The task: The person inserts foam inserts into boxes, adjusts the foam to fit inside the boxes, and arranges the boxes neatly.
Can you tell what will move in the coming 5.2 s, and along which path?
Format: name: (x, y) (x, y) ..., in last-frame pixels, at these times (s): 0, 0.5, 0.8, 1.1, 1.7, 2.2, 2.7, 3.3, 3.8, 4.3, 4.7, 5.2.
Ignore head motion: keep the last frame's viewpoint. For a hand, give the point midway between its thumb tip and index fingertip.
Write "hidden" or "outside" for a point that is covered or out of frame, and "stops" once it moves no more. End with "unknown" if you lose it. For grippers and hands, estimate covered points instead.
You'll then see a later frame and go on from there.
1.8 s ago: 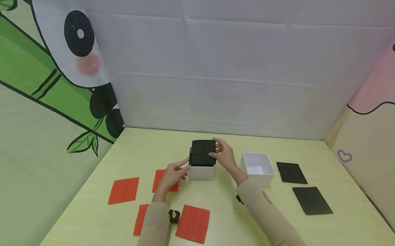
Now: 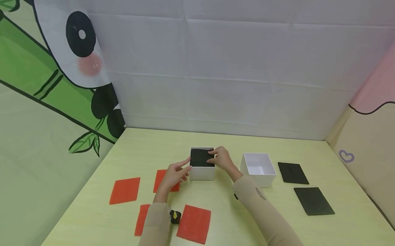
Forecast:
right hand: (201, 156) (201, 159) (200, 160) (199, 156) (191, 155) (188, 157) (190, 159) (189, 159) (186, 158) (194, 154) (202, 154) (213, 159)

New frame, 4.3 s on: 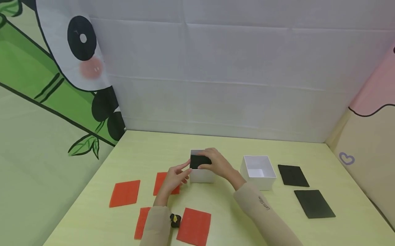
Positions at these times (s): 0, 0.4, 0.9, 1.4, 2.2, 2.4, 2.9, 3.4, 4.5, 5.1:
right hand: (192, 160) (200, 160) (211, 166) (224, 171) (246, 177) (253, 179) (267, 183) (283, 190) (294, 202) (298, 208)

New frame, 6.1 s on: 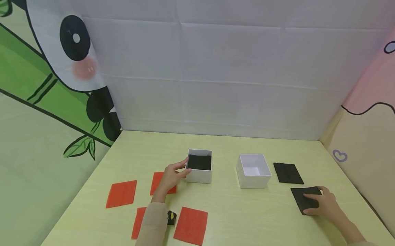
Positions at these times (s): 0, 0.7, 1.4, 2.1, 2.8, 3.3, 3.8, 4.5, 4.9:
black square foam insert: (308, 201) (311, 205) (303, 207) (294, 211) (274, 215) (263, 210) (251, 204) (241, 189) (231, 179)
right hand: (298, 202) (308, 203) unknown

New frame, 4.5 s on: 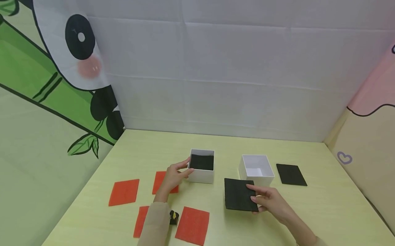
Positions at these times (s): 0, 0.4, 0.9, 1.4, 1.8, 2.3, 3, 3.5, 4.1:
black square foam insert: (241, 195) (231, 185) (223, 174) (213, 160) (208, 156) (202, 158) stops
right hand: (243, 192) (234, 182) (225, 171) (216, 159) (210, 154) (205, 152) (202, 155) (202, 158) (201, 159)

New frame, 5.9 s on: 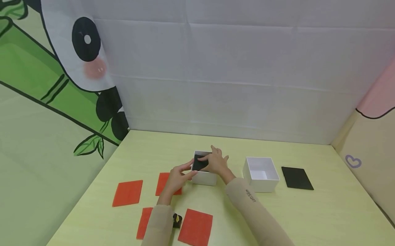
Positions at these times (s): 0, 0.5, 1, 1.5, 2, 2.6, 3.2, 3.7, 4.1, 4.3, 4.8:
right hand: (194, 164) (193, 162) (196, 158) (202, 157) (206, 162) (213, 172) (227, 184) (240, 193) (253, 199) (260, 201) (277, 200)

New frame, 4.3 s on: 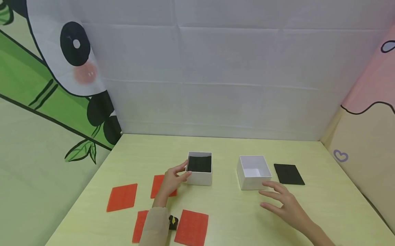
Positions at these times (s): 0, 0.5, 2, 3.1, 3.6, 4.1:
right hand: (254, 198) (270, 196) (276, 174) (276, 173) (277, 173) (280, 172)

